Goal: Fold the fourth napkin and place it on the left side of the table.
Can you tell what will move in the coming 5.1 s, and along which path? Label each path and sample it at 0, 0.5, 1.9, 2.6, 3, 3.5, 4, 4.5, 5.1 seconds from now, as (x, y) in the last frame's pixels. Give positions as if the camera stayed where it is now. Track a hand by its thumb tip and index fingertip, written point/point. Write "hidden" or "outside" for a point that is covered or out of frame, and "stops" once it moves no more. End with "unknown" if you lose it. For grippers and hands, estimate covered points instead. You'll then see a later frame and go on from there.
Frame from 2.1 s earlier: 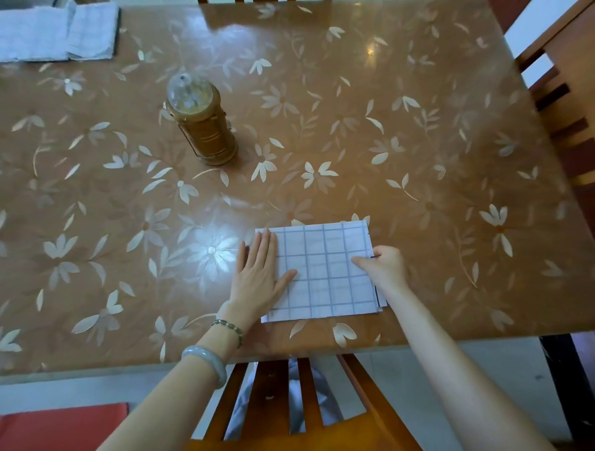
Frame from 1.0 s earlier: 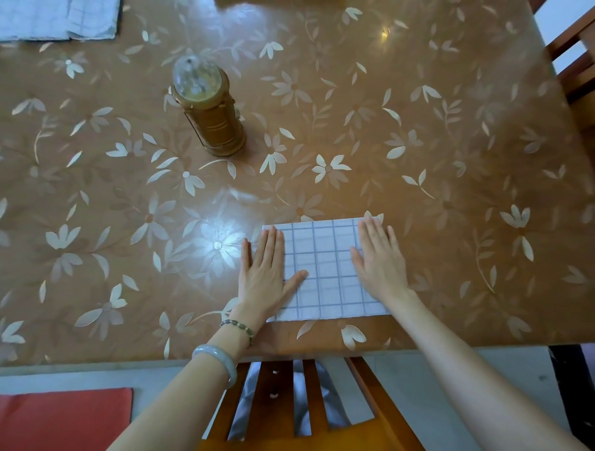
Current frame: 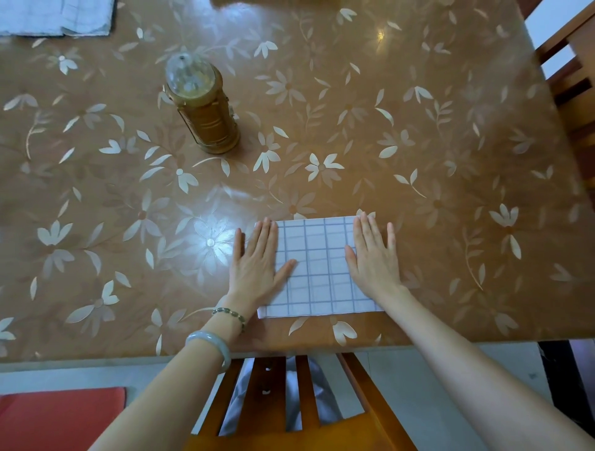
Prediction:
white checked napkin: (318, 267) (317, 267) (245, 276) stops
left hand: (291, 256)/(270, 223) (248, 240)/(229, 227) (196, 259)/(187, 257) (235, 269)/(221, 242) (243, 269)/(229, 242) (223, 254)/(202, 222) (197, 311)/(177, 264) (252, 263)/(233, 229) (194, 276)/(177, 266)
right hand: (348, 245)/(360, 220) (387, 238)/(392, 221) (298, 252)/(301, 260) (290, 249)/(296, 242) (257, 261)/(266, 235) (257, 260)/(267, 233) (256, 259)/(267, 232) (256, 259)/(268, 233) (259, 266)/(266, 234)

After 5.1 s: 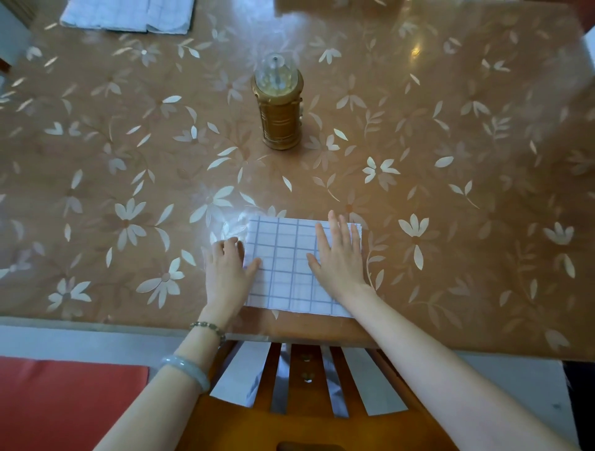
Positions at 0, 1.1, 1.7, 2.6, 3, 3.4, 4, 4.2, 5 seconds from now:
white checked napkin: (301, 265) (314, 262) (335, 259) (336, 270) stops
left hand: (254, 261)/(238, 250) (292, 273)/(298, 249) (352, 280)/(348, 262) (334, 290)/(317, 235) (330, 269)/(321, 231) (313, 250)/(319, 233) (327, 290)/(316, 234) (317, 279)/(316, 249) (324, 255)/(301, 235)
right hand: (313, 259)/(321, 229) (300, 296)/(305, 231) (356, 243)/(355, 257) (367, 253)/(363, 244) (349, 258)/(360, 234) (354, 253)/(355, 238) (351, 295)/(366, 247) (345, 271)/(347, 252) (352, 289)/(356, 261)

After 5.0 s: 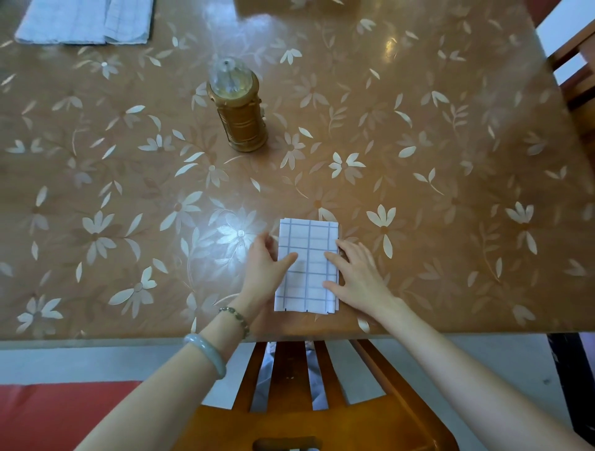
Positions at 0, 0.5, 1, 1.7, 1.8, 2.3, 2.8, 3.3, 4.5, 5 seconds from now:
white checked napkin: (308, 265) (305, 265) (231, 293) outside outside outside outside outside outside outside
left hand: (294, 251)/(271, 234) (302, 258)/(299, 256) (215, 295)/(215, 281) outside outside outside outside outside outside outside
right hand: (325, 282)/(328, 255) (324, 254)/(351, 224) (249, 273)/(246, 268) outside outside outside outside outside outside outside

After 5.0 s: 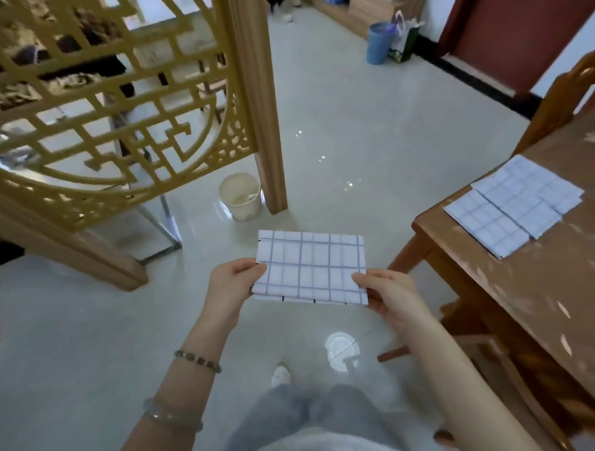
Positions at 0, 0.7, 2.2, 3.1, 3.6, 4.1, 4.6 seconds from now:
white checked napkin: (311, 267) (398, 188) (496, 162) (561, 172) (547, 180) (569, 163) (564, 163)
left hand: (264, 268)/(270, 264) (369, 163)/(371, 160) (496, 122)/(493, 125) (544, 145)/(541, 149) (535, 155)/(529, 153) (572, 150)/(581, 153) (485, 184)/(501, 205)
right hand: (350, 278)/(351, 280) (430, 196)/(431, 195) (507, 161)/(505, 167) outside (588, 193)/(590, 189) (589, 192)/outside (484, 196)/(494, 219)

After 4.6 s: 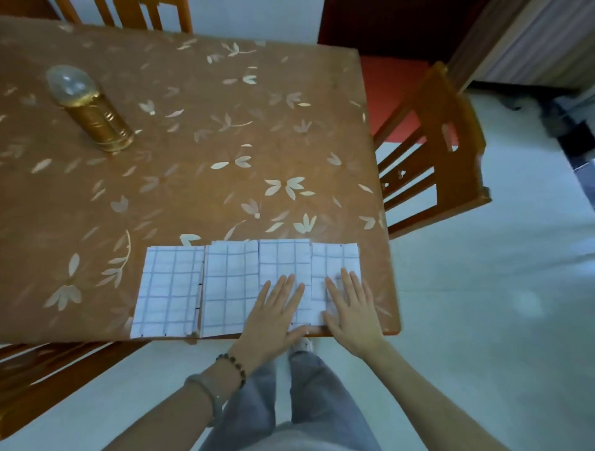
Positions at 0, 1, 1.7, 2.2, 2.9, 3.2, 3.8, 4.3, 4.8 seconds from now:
white checked napkin: (169, 291) (169, 291) (171, 289) (177, 287) (176, 287) (176, 287) (182, 287) stops
white checked napkin: (230, 288) (230, 288) (234, 286) (240, 285) stops
white checked napkin: (284, 282) (307, 285) stops
white checked napkin: (336, 282) (366, 285) stops
left hand: (306, 323)/(296, 291) (326, 325)/(318, 295) (215, 310)/(201, 290) (226, 316)/(215, 292) (258, 318)/(248, 288) (258, 315)/(248, 288) (217, 305)/(197, 281) (233, 297)/(209, 271) (266, 310)/(251, 296)
right hand: (326, 308)/(332, 280) (354, 317)/(356, 291) (247, 332)/(247, 305) (246, 326)/(245, 294) (295, 307)/(305, 293) (295, 308)/(303, 296) (309, 313)/(318, 280) (310, 301)/(320, 268) (306, 312)/(307, 284)

